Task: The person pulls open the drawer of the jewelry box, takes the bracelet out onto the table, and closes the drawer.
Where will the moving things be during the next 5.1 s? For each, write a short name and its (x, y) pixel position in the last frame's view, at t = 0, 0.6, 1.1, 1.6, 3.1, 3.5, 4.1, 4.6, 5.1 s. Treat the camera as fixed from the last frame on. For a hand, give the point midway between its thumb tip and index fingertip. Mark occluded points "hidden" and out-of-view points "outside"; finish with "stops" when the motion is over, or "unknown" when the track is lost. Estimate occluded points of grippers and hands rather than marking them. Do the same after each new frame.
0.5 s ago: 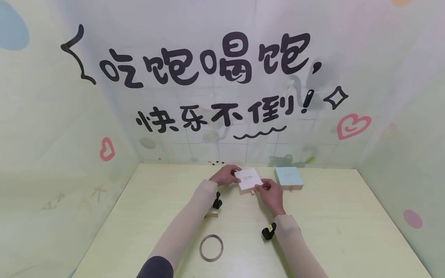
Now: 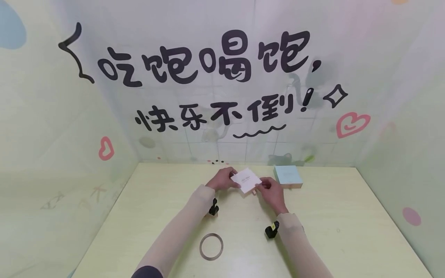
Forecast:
pale pink drawer jewelry box: (246, 181) (245, 187) (245, 193) (245, 195) stops
left hand: (233, 181) (231, 188) (231, 195) (230, 199) (242, 196) stops
right hand: (252, 183) (251, 184) (249, 185) (248, 186) (252, 197) (253, 198) (253, 198) (255, 199) (258, 198)

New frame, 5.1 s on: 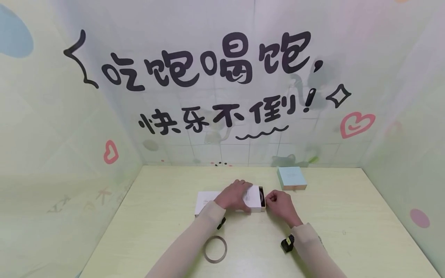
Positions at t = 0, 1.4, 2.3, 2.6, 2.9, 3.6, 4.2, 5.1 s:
right hand: (262, 200) (270, 200) (276, 200) (276, 199) (277, 198) (274, 192) (262, 194) (257, 196)

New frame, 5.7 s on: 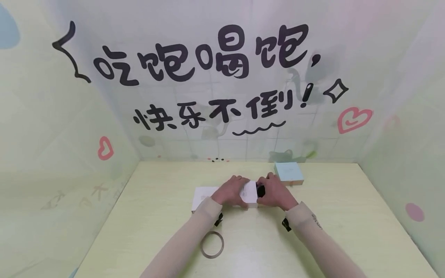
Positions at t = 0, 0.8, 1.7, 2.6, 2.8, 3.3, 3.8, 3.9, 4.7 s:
translucent grey bangle bracelet: (264, 190) (263, 193) (250, 230) (249, 241) stops
right hand: (252, 192) (252, 193) (238, 231) (236, 242) (237, 240) (246, 219) (260, 196) (262, 193) (273, 193)

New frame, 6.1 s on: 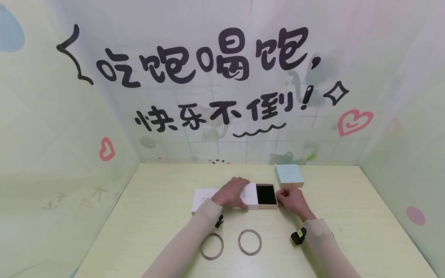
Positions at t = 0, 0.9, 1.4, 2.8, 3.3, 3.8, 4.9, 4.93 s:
left hand: (242, 196) (242, 196) (243, 195) (243, 196) (242, 191) (231, 189) (230, 197) (229, 197)
right hand: (271, 197) (267, 197) (264, 196) (252, 196) (252, 193) (249, 186) stops

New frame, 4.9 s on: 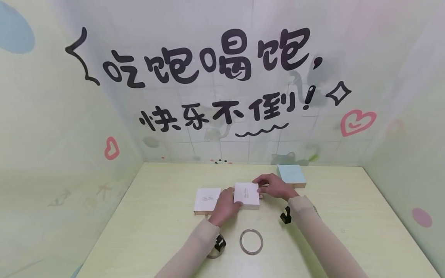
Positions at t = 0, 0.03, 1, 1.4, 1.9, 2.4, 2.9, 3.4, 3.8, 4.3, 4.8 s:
left hand: (232, 197) (232, 196) (233, 189) (232, 188) (232, 189) (237, 183) (252, 171) (267, 168) (274, 169) (275, 171) (274, 176)
right hand: (249, 187) (249, 187) (257, 200) (255, 207) (255, 208) (258, 201) (280, 181) (294, 177) stops

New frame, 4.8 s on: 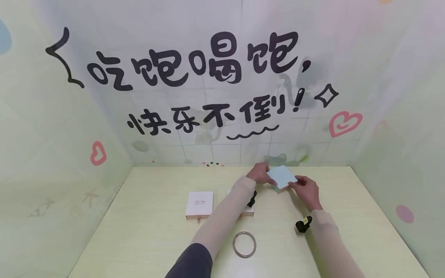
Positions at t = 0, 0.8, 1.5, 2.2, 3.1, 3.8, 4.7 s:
light blue drawer jewelry box: (282, 178) (281, 186) (280, 194) (281, 199) stops
left hand: (266, 178) (266, 189) (266, 198) (266, 201) (275, 198) stops
right hand: (286, 180) (284, 182) (280, 185) (279, 186) (285, 197) (288, 199) (295, 200)

